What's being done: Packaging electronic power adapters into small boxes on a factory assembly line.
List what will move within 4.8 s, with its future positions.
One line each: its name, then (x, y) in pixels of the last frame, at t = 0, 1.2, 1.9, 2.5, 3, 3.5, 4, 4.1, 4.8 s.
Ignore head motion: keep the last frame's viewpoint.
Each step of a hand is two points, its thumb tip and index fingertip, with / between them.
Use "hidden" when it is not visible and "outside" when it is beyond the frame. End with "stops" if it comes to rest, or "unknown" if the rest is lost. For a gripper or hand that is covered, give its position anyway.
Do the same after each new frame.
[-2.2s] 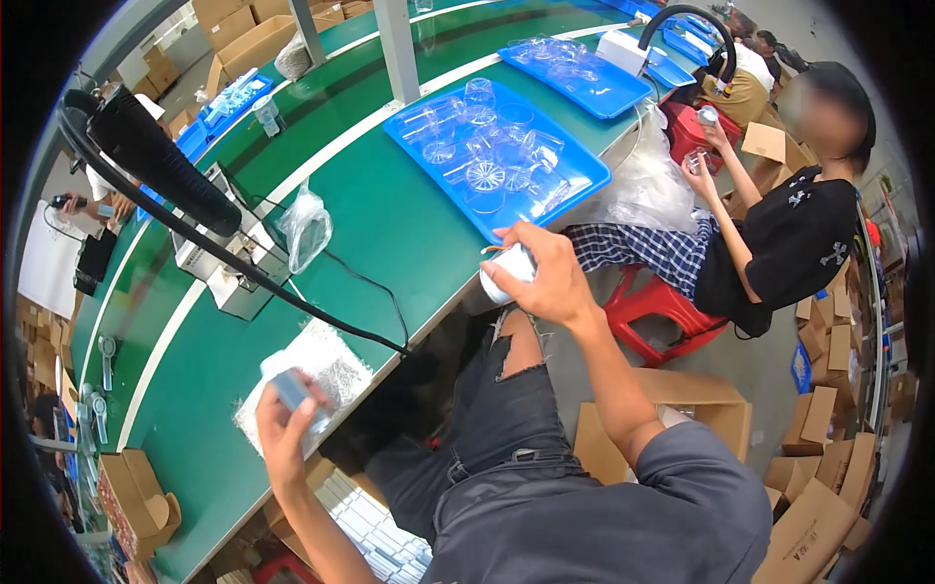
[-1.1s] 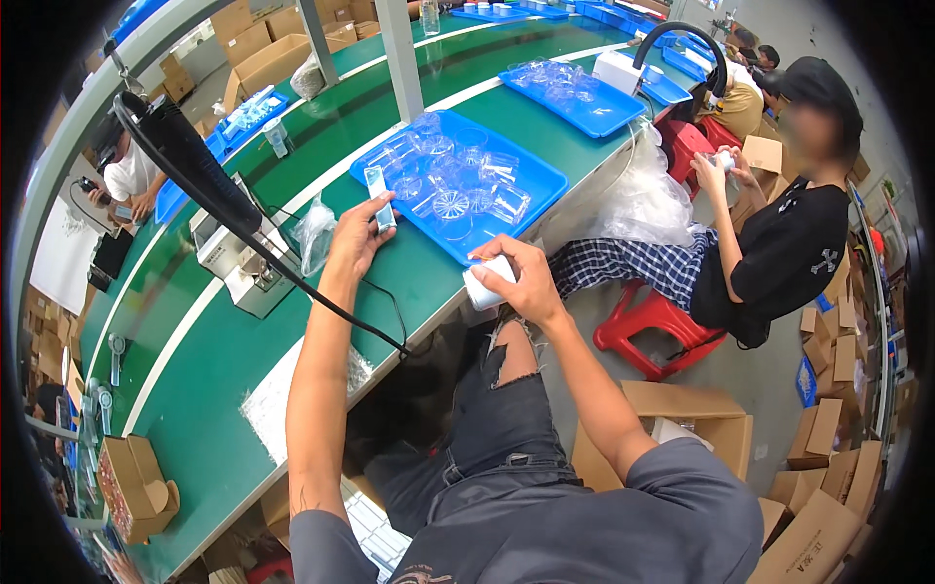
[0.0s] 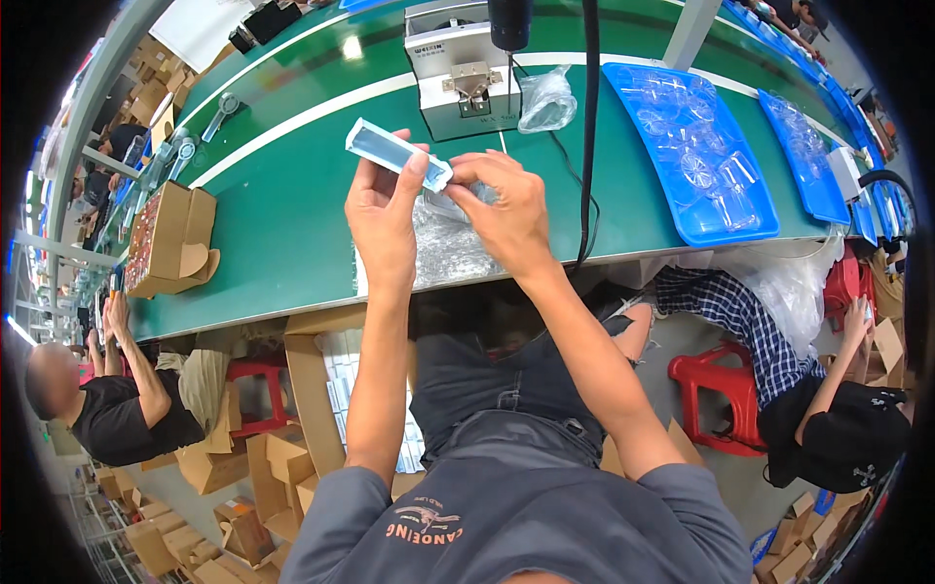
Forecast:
light blue fan handle shell: (397, 155) (472, 154) (468, 148) (466, 132) (499, 164) (572, 270) (579, 291) (562, 290) (794, 218)
round pale blue fan head: (467, 201) (452, 191) (458, 187) (464, 186) (490, 230) (485, 329) (472, 314) (464, 304) (780, 308)
left hand: (416, 155)/(401, 136) (484, 206)/(450, 158) (490, 198)/(462, 160) (492, 193)/(461, 154) (504, 240)/(476, 186) (538, 347)/(534, 279) (544, 360)/(532, 304) (544, 347)/(537, 311) (378, 372)/(361, 359)
right hand: (443, 188)/(446, 174) (471, 174)/(460, 138) (472, 170)/(459, 139) (490, 172)/(485, 152) (534, 217)/(530, 217) (599, 266)/(602, 214) (584, 258)/(584, 262) (582, 259)/(583, 261) (839, 175)/(819, 170)

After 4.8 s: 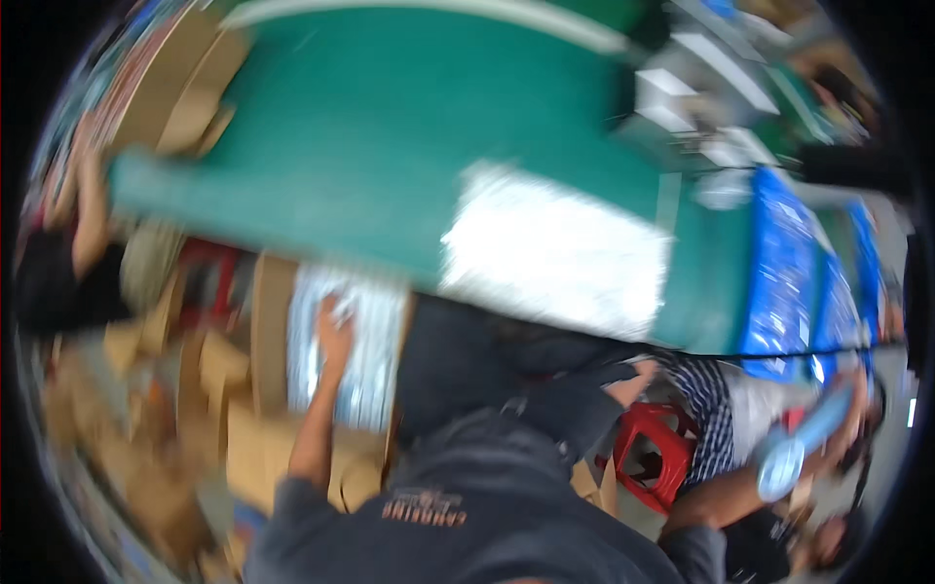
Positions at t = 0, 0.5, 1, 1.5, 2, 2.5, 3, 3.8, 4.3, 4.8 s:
light blue fan handle shell: (823, 419) (766, 84) (719, 56) (719, 56) (719, 56) hidden hidden hidden hidden hidden
round pale blue fan head: (780, 467) (740, 51) (715, 34) (715, 34) (715, 34) hidden hidden hidden hidden hidden
light blue fan handle shell: hidden hidden (294, 332) (352, 174) (369, 75) (594, 195) (635, 231) (674, 251) (693, 296) (686, 297)
round pale blue fan head: hidden hidden hidden hidden (796, 291) (778, 433) (635, 375) (629, 302) (624, 287) (628, 295)
light blue fan handle shell: hidden hidden hidden (414, 204) (502, 168) stops
left hand: (352, 316)/(338, 297) (310, 336)/(280, 326) (307, 338)/(279, 331) (395, 219)/(357, 159) (417, 90)/(391, 58) (619, 210)/(607, 184) (659, 256)/(642, 207) (656, 282)/(660, 218) (625, 321)/(644, 244) (628, 319)/(647, 246)
right hand: (854, 386)/(844, 369) (775, 89)/(767, 88) (763, 193)/(757, 191) (822, 318)/(809, 289) (802, 294)/(801, 305) (737, 482)/(810, 397) (615, 399)/(648, 340) (636, 324)/(682, 293) (655, 296)/(691, 255) (649, 298)/(686, 255)

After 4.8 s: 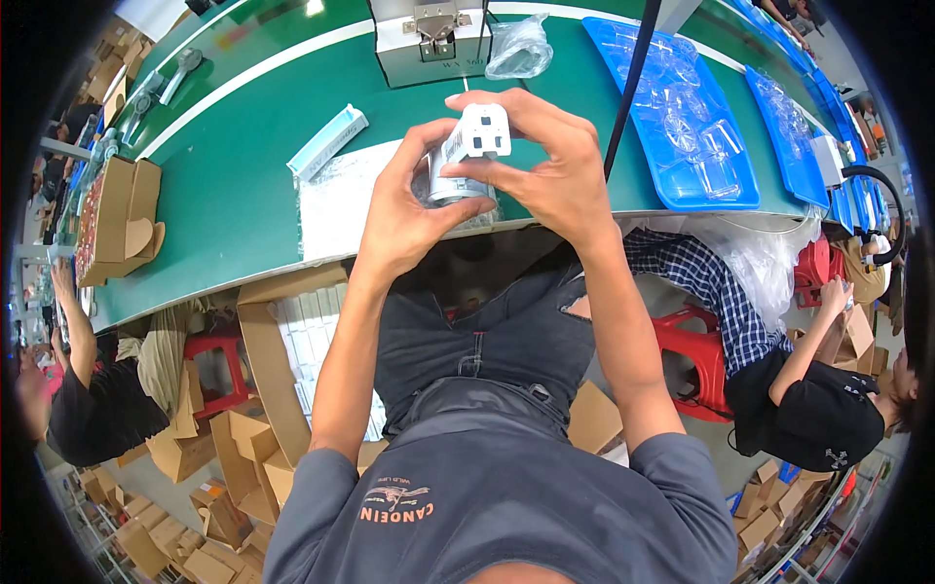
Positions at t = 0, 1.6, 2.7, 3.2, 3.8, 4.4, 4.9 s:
light blue fan handle shell: (476, 139) (428, 128) (606, 266) outside outside stops
round pale blue fan head: (456, 178) (434, 189) (521, 318) outside outside stops
light blue fan handle shell: (327, 142) (327, 142) (327, 142) (328, 173) (290, 176) (383, 181) (376, 103)
round pale blue fan head: hidden hidden (753, 98) hidden hidden (746, 128) (784, 159)
left hand: (491, 205)/(464, 130) (473, 197)/(427, 153) (537, 315)/(545, 255) (335, 183)/(310, 168) (286, 186)/(315, 164) (404, 201)/(405, 161) (366, 113)/(400, 94)
right hand: (459, 165)/(458, 105) (492, 207)/(494, 174) (648, 224)/(624, 239) outside (618, 1)/(625, 20) (757, 115)/(750, 121) (809, 149)/(792, 136)

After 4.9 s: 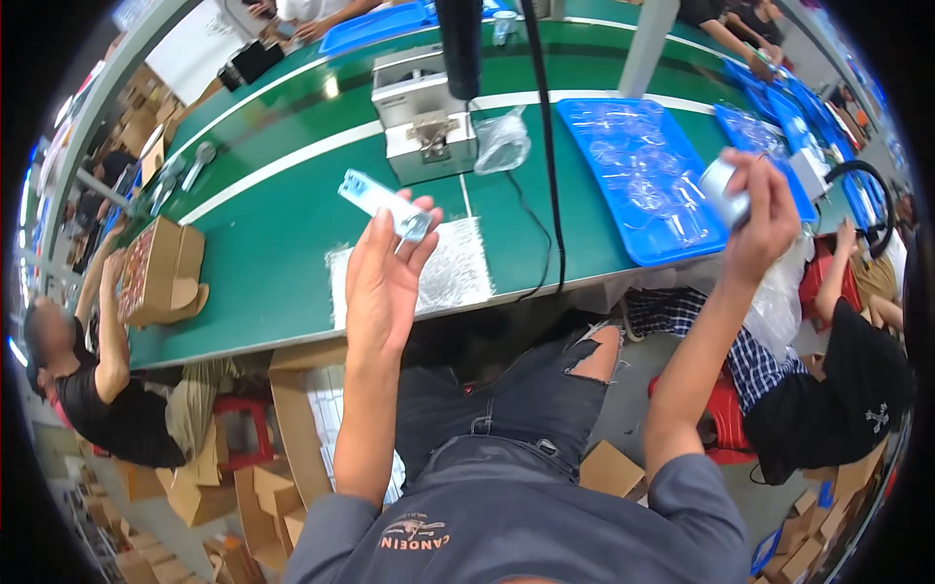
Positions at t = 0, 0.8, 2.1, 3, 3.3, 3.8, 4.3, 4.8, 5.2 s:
light blue fan handle shell: (384, 204) (383, 215) (503, 241) (494, 241) (456, 221) (573, 260) (588, 15) (509, 36) (503, 35)
round pale blue fan head: (726, 190) (465, 276) (463, 281) (463, 288) (490, 289) (537, 321) (578, 46) (491, 23) (489, 23)
left hand: (376, 213)/(403, 195) (413, 234)/(389, 200) (488, 298)/(474, 234) (502, 289)/(480, 241) (495, 287)/(469, 247) (556, 380)/(559, 284) (421, 297)/(412, 280) (427, 299)/(423, 289) (413, 276)/(413, 270)
right hand: (759, 170)/(742, 164) (446, 255)/(442, 234) (495, 252)/(496, 223) (506, 251)/(508, 242) (530, 255)/(532, 273) (598, 275)/(585, 233) (615, 1)/(603, 4) (513, 27)/(517, 34) (595, 94)/(592, 95)

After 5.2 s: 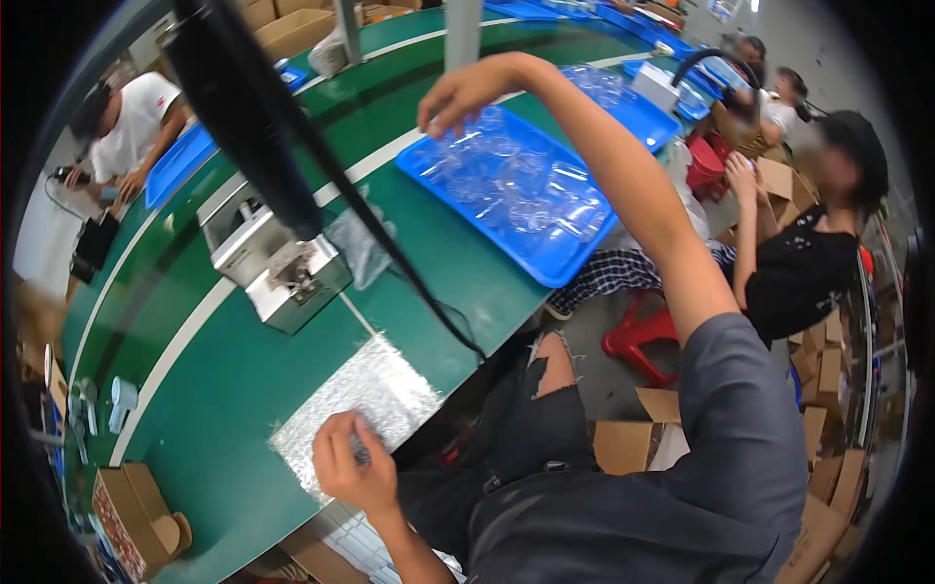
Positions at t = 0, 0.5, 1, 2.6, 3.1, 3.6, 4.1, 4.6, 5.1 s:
light blue fan handle shell: hidden hidden hidden hidden hidden (413, 573) (309, 536) (275, 409) (271, 419)
light blue fan handle shell: hidden hidden hidden hidden hidden (401, 572) (300, 551) (253, 418) (255, 418)
light blue fan handle shell: hidden hidden hidden hidden hidden (391, 571) (288, 558) (239, 423) (241, 432)
left hand: (357, 423)/(353, 418) (355, 427)/(351, 424) (347, 425)/(345, 420) (425, 569)/outside (418, 564)/(391, 581) (405, 570)/(391, 581) (331, 562)/(286, 541) (276, 415)/(249, 430) (244, 432)/(224, 435)
right hand: (432, 135)/(427, 134) (603, 175)/(601, 161) (597, 180)/(592, 167) (622, 162)/(616, 148) (621, 164)/(615, 158) (610, 172)/(603, 166) stops

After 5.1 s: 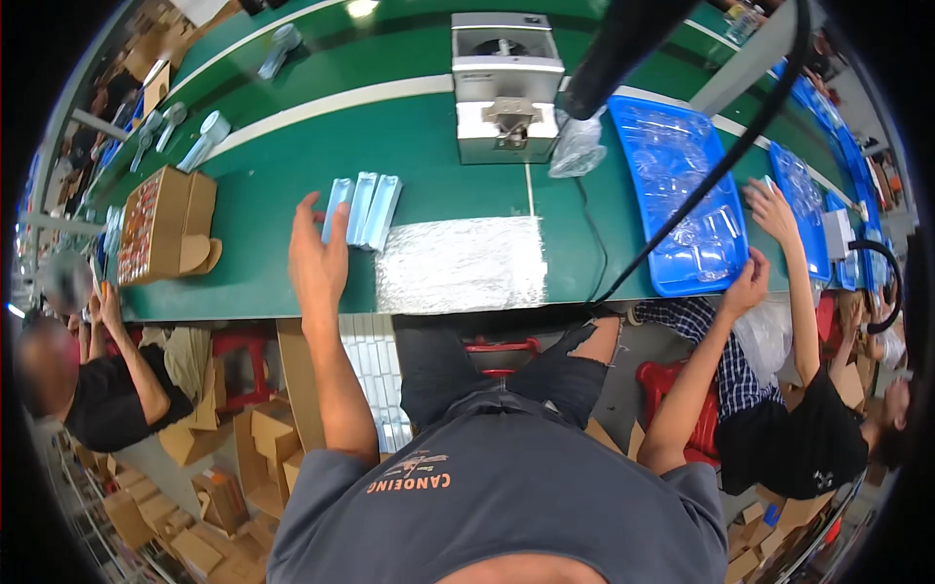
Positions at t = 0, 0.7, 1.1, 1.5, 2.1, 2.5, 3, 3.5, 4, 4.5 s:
light blue fan handle shell: (381, 212) (381, 212) (408, 202) (446, 169) (452, 150) (462, 162) (450, 173) (523, 228) (546, 239) (541, 244)
round pale blue fan head: hidden (759, 201) (775, 279) (524, 253) (503, 256) (502, 266) (520, 261) (540, 255) (511, 261) (512, 261)
left hand: (348, 204)/(324, 195) (380, 226)/(359, 212) (404, 224)/(393, 214) (457, 180)/(466, 166) (490, 161)/(469, 149) (499, 186)/(471, 164) (493, 195)/(469, 159) (528, 256)/(515, 208) (531, 287)/(517, 230) (535, 287)/(520, 228)
right hand: (752, 262)/(753, 250) (758, 198)/(777, 216) (772, 292)/(785, 249) (521, 265)/(520, 217) (485, 203)/(484, 205) (490, 214)/(491, 224) (495, 223)/(496, 217) (548, 267)/(563, 220) (528, 262)/(544, 220) (529, 265)/(538, 226)

